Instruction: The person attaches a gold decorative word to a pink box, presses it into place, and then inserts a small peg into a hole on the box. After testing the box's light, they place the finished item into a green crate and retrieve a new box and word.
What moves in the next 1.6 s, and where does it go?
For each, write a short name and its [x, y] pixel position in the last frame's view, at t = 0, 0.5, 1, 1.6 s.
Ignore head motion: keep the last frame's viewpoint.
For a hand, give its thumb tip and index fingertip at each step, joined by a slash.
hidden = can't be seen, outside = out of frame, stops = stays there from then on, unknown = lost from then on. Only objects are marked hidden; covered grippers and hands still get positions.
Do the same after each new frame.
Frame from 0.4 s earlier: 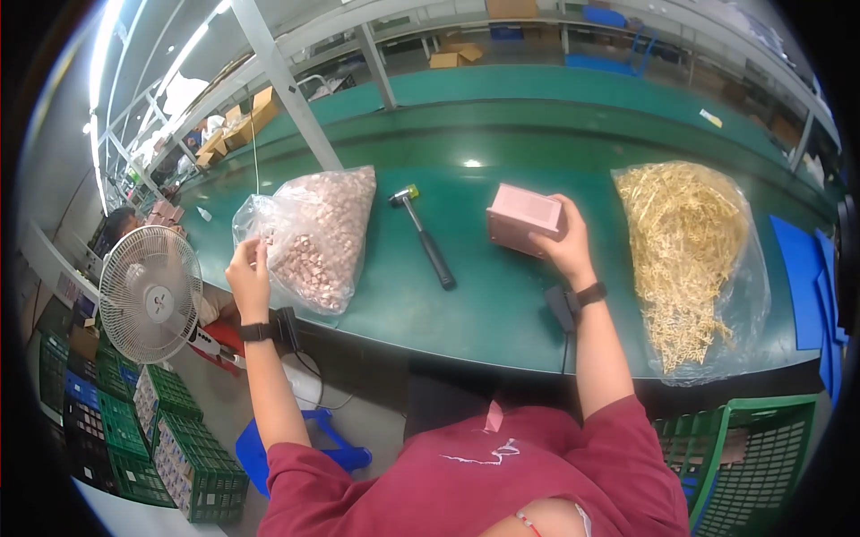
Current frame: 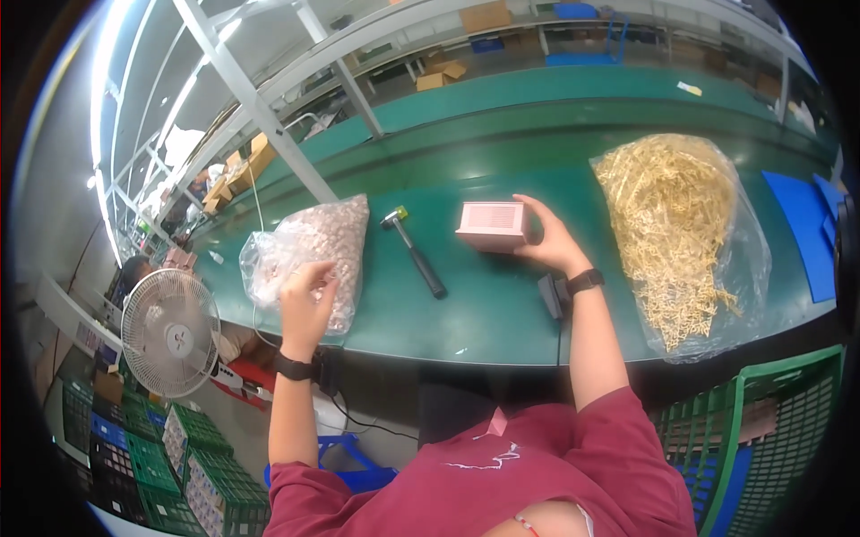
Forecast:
small pink peg: [329, 273] [430, 212] [450, 229] [454, 231]
left hand: [331, 277]/[329, 264] [429, 215]/[433, 214] [449, 229]/[455, 227] [454, 233]/[458, 229]
right hand: [518, 248]/[520, 201] [658, 241]/[678, 217] [734, 315]/[740, 298] [740, 313]/[748, 300]

